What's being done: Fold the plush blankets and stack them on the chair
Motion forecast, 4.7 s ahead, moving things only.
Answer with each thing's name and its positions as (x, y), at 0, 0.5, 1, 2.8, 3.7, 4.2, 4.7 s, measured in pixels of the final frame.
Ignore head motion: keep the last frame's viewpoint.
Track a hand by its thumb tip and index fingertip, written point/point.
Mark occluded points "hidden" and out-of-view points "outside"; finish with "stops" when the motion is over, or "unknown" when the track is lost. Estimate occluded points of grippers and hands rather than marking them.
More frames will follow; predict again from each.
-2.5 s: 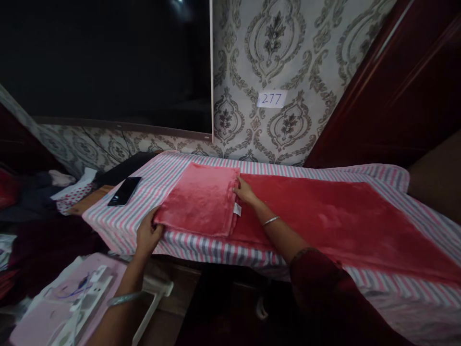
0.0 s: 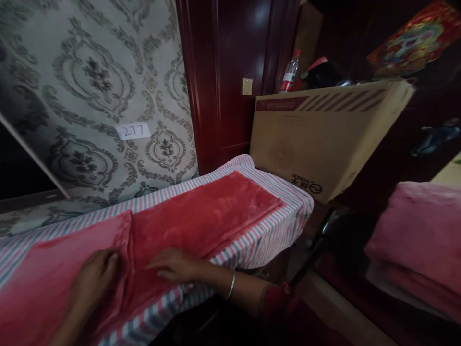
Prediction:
left hand: (123, 255)/(127, 254) (149, 260)/(152, 246) (165, 267)/(168, 245) (165, 269)/(169, 249) (173, 202)/(173, 200) (163, 209)/(155, 204) (165, 212)/(162, 206)
right hand: (154, 271)/(150, 260) (264, 204)/(263, 200) (277, 199)/(274, 196) (208, 203)/(206, 205) (204, 254)/(186, 247) (185, 274)/(167, 264) (182, 270)/(167, 261)

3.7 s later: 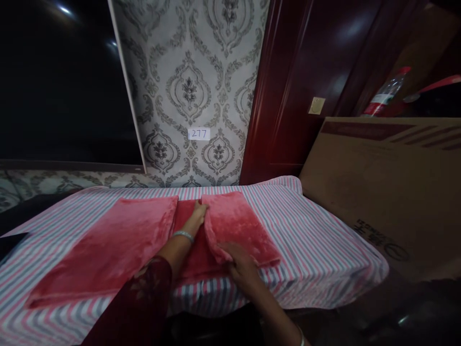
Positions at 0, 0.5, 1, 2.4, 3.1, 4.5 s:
coral red plush blanket: (183, 229) (185, 231) (184, 232) (185, 231) (189, 219) (190, 222)
left hand: (213, 199)/(213, 198) (202, 202)/(197, 196) (204, 205)/(202, 199) (195, 232)/(190, 216) (243, 195)/(240, 194) (236, 194)/(232, 197)
right hand: (230, 261)/(215, 246) (207, 270)/(195, 253) (205, 265)/(196, 250) (247, 267)/(247, 266) (263, 268)/(260, 258) (273, 258)/(270, 246)

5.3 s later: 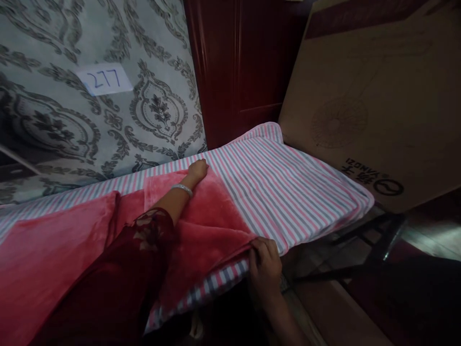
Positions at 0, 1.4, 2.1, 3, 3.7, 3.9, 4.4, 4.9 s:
coral red plush blanket: (130, 235) (114, 256) (115, 258) (111, 258) (110, 260) (111, 258) (111, 255) (107, 259)
left hand: (207, 166)/(206, 165) (146, 268)/(143, 276) (153, 272)/(158, 259) (150, 274)/(158, 264) (151, 280)/(161, 262) (153, 272)/(154, 269) (147, 268)/(158, 255) (155, 279)/(165, 254)
right hand: (254, 246)/(247, 242) (251, 252)/(243, 246) (246, 231)/(243, 223) (248, 224)/(247, 225) (249, 243)/(239, 235) (253, 240)/(243, 232) (257, 242)/(253, 242) (254, 249)/(248, 245)

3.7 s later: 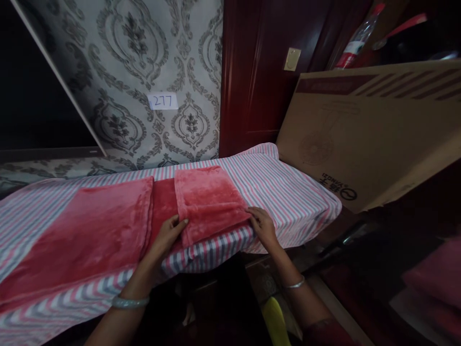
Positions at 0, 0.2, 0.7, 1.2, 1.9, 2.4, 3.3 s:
left hand: (192, 220)/(192, 219) (193, 217)/(188, 222) (191, 213)/(191, 213) (197, 218)/(196, 213) (191, 212)/(184, 218) (191, 211)/(186, 218) (193, 231)/(183, 239)
right hand: (251, 216)/(244, 211) (254, 214)/(247, 210) (256, 217)/(253, 217) (254, 218)/(250, 216) (251, 209)/(247, 210) (249, 211)/(247, 213) (245, 225)/(245, 221)

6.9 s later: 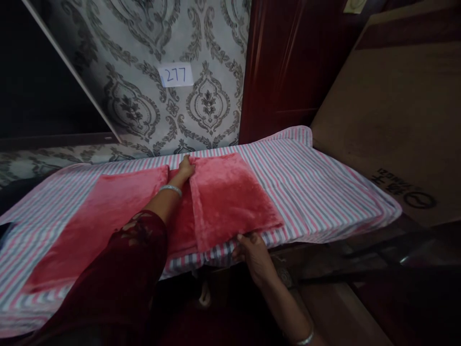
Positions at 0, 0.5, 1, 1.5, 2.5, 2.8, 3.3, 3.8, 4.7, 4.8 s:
left hand: (195, 166)/(189, 156) (197, 170)/(190, 160) (192, 169)/(187, 157) (216, 179)/(211, 167) (212, 174)/(205, 165) (210, 175)/(202, 166) (231, 227)/(227, 204) (190, 240)/(194, 220) (154, 245)/(162, 226) (159, 245)/(165, 230)
right hand: (237, 234)/(240, 238) (250, 213)/(247, 196) (245, 182)/(245, 172) (232, 170)/(231, 164) (224, 174)/(225, 165) (224, 173)/(225, 164) (233, 200)/(233, 185) stops

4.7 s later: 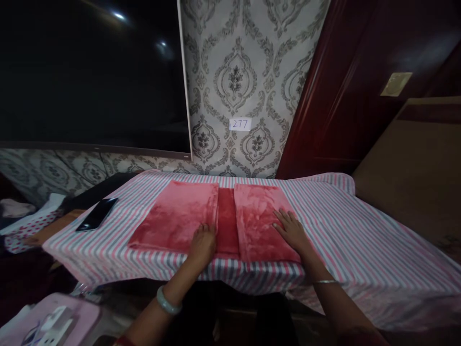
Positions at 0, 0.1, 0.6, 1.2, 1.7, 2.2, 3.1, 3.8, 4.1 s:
left hand: (208, 238)/(213, 225) (211, 239)/(215, 230) (222, 217)/(220, 205) (246, 221)/(239, 204) (241, 221)/(234, 201) (245, 189)/(241, 185) (244, 203)/(237, 190) (226, 220)/(228, 209) (194, 227)/(193, 214)
right hand: (275, 224)/(274, 213) (275, 224)/(273, 213) (274, 224)/(273, 212) (293, 225)/(296, 217) (291, 225)/(295, 215) (283, 223)/(288, 214) (284, 223)/(287, 214) (284, 223)/(288, 215) (260, 232)/(260, 216)

